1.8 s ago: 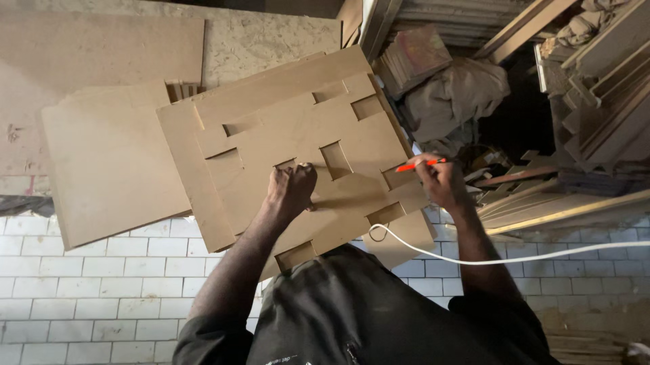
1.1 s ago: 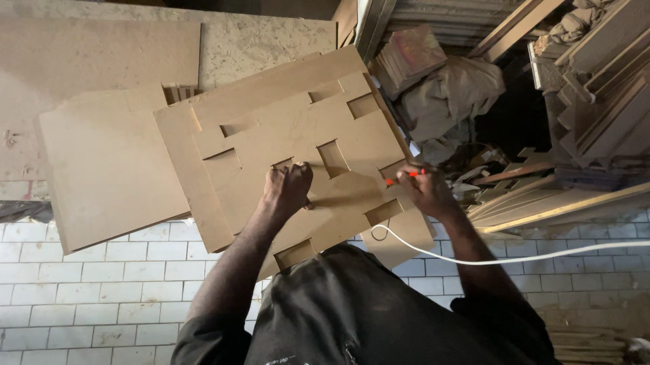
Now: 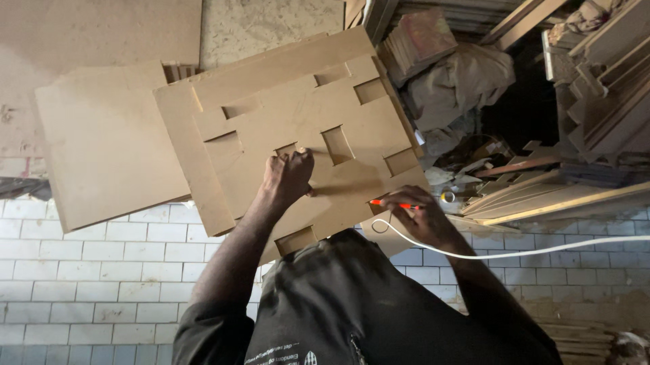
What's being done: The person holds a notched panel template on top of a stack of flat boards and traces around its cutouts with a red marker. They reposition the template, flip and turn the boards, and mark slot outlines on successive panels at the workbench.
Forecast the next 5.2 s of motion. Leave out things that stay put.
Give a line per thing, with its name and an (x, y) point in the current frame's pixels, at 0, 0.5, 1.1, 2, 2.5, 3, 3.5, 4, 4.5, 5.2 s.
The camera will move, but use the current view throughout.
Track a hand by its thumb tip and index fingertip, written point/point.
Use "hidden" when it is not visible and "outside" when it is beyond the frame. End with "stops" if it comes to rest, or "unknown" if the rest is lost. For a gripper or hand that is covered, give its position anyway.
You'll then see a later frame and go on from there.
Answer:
red marker pencil: (396, 204) (388, 194) (359, 201) (345, 215) (339, 231) (404, 175) (386, 168) (379, 178) (372, 155) (397, 132)
notched panel template: (313, 157) (311, 168) (309, 173) (294, 189) (285, 198) (302, 175) (286, 189) (276, 199) (259, 196) (276, 150)
plain brown board: (313, 155) (313, 155) (317, 157) (176, 181) (29, 218) (49, 201) stops
plain brown board: hidden hidden hidden hidden (281, 181) (281, 181) (281, 181) (275, 180) (257, 175) (269, 139)
left hand: (311, 190)/(300, 160) (300, 199)/(287, 177) (236, 245)/(228, 244) (109, 283)/(133, 280) (5, 319)/(30, 306) (122, 261)/(126, 257) (209, 239)/(185, 229) (178, 233)/(176, 247) (135, 239)/(143, 237) (119, 211)/(79, 198)
right hand: (389, 209)/(388, 207) (382, 198)/(379, 191) (372, 241)/(336, 186) (351, 252)/(328, 210) (340, 271)/(319, 223) (372, 190)/(401, 179) (355, 185)/(388, 180) (352, 198)/(384, 197) (349, 167)/(369, 162) (400, 122)/(420, 113)

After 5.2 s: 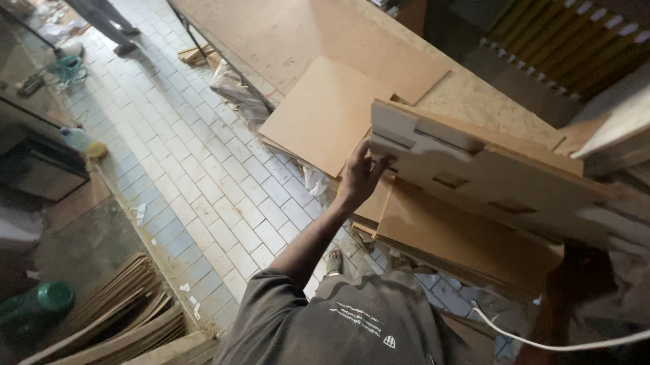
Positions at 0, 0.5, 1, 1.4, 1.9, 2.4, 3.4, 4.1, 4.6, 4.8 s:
red marker pencil: (564, 243) (618, 235) (536, 270) (525, 280) (499, 278) (457, 230) (417, 179) (387, 192) (390, 195) (398, 192)
notched panel template: (482, 189) (515, 149) (463, 200) (437, 223) (418, 243) (422, 249) (434, 246) stops
plain brown board: (485, 180) (524, 139) (463, 202) (438, 226) (418, 246) stops
left hand: (391, 156)/(383, 139) (405, 125)/(383, 97) (383, 180)/(367, 160) (368, 212)/(351, 201) (362, 234)/(340, 224) (369, 242)/(347, 224) (408, 258)/(394, 237) stops
right hand: (573, 237)/(596, 242) (600, 214)/(616, 223) (524, 246)/(537, 262) (496, 271)/(519, 280) (471, 283)/(505, 292) (454, 220)/(454, 228) (406, 174)/(406, 180) (383, 193)/(380, 190) (383, 194)/(382, 196) (390, 187)/(392, 194)

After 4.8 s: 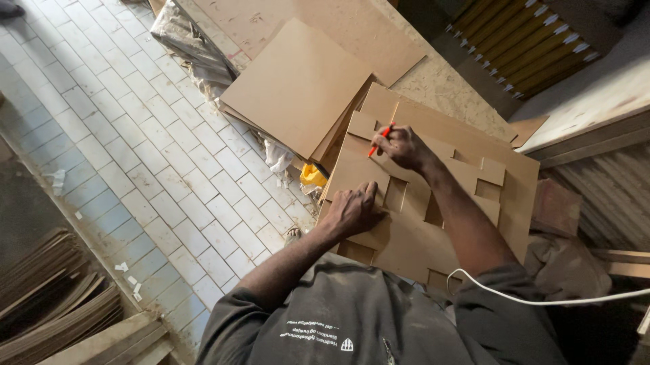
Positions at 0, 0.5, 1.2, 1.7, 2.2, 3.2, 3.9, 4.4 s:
red marker pencil: (381, 140) (386, 170) (343, 209) (356, 209) (359, 194) (362, 242) (418, 205) (418, 188)
left hand: (386, 217)/(371, 191) (368, 186)/(367, 181) (361, 188)/(370, 178) (363, 188)/(372, 179) (358, 185)/(367, 177) (361, 189)/(368, 179) (361, 199)/(366, 185) (372, 213)/(366, 191)
right hand: (372, 133)/(373, 143) (381, 164)/(376, 169) (339, 213)/(334, 204) (350, 212)/(351, 208) (353, 194)/(357, 196) (355, 246)/(360, 239) (416, 201)/(410, 202) (415, 184)/(412, 188)

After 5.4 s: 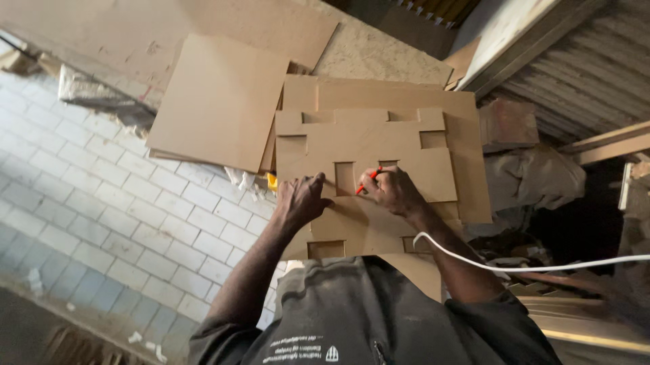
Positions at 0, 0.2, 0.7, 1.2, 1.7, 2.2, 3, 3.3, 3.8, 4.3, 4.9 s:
red marker pencil: (369, 180) (409, 163) (417, 167) (402, 168) (414, 169) (425, 127) (420, 98) (438, 90) (463, 131) (453, 142) (482, 140)
notched panel template: (367, 179) (367, 180) (369, 177) (367, 177) (366, 165) (363, 176) (370, 164) (378, 168) (384, 173) (383, 175) (377, 177)
left hand: (331, 204)/(318, 183) (332, 201)/(324, 176) (344, 196)/(364, 182) (371, 202)/(365, 182) (369, 200)/(361, 169) (368, 204)/(371, 159) (374, 192)/(370, 142) (379, 195)/(379, 147) (386, 201)/(386, 154) (386, 206)/(385, 157) (381, 204)/(378, 158)
right hand: (366, 177)/(368, 183) (404, 157)/(400, 164) (409, 163)/(412, 165) (390, 168)/(392, 168) (407, 171)/(413, 176) (415, 119)/(406, 120) (415, 88)/(411, 100) (428, 81)/(439, 86) (459, 128)/(453, 130) (448, 139)/(445, 145) (474, 133)/(470, 139)

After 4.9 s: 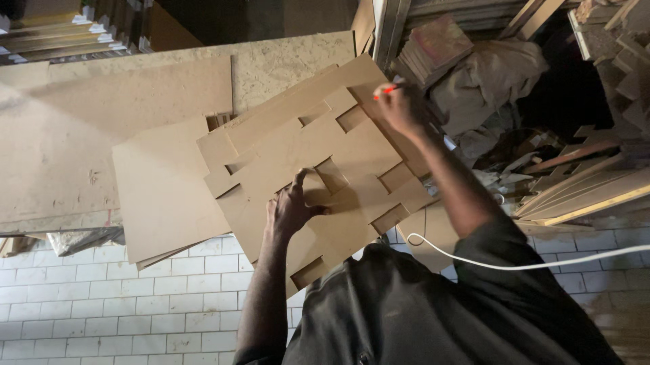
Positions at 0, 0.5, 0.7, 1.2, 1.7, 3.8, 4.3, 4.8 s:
red marker pencil: (385, 92) (398, 163) (404, 165) (402, 177) (391, 217) (366, 193) (370, 179) (375, 166)
notched panel template: (311, 189) (309, 183) (310, 183) (310, 185) (309, 182) (331, 153) (334, 144) (333, 128)
right hand: (371, 92)/(375, 97) (388, 167)/(387, 170) (398, 164)/(399, 166) (394, 180)/(398, 181) (385, 224)/(385, 217) (384, 227)/(359, 184) (382, 215)/(363, 170) (380, 199)/(361, 155)

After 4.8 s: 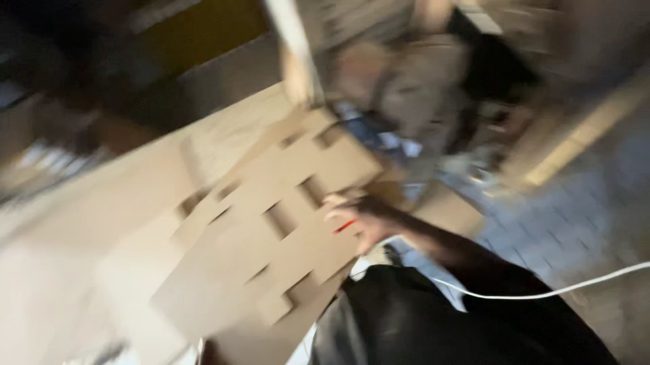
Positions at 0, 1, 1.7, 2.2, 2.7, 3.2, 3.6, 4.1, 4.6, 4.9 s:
red marker pencil: (345, 226) (354, 211) (364, 157) (386, 176) (387, 172) (363, 181) (361, 145) (353, 151) (351, 153) (358, 156)
notched panel template: (295, 206) (288, 210) (295, 207) (314, 232) (311, 237) (297, 249) (266, 208) (269, 193) (268, 189) (277, 190)
plain brown board: hidden (294, 210) (294, 210) (311, 228) (309, 230) (295, 242) (266, 200) (268, 187) (264, 186) (272, 187)
right hand: (361, 254)/(328, 222) (343, 236)/(331, 202) (353, 185)/(354, 156) (374, 190)/(382, 181) (372, 190)/(384, 182) (350, 191)/(367, 186) (345, 149)/(353, 146) (339, 152)/(346, 145) (334, 155)/(342, 134) (339, 155)/(350, 127)

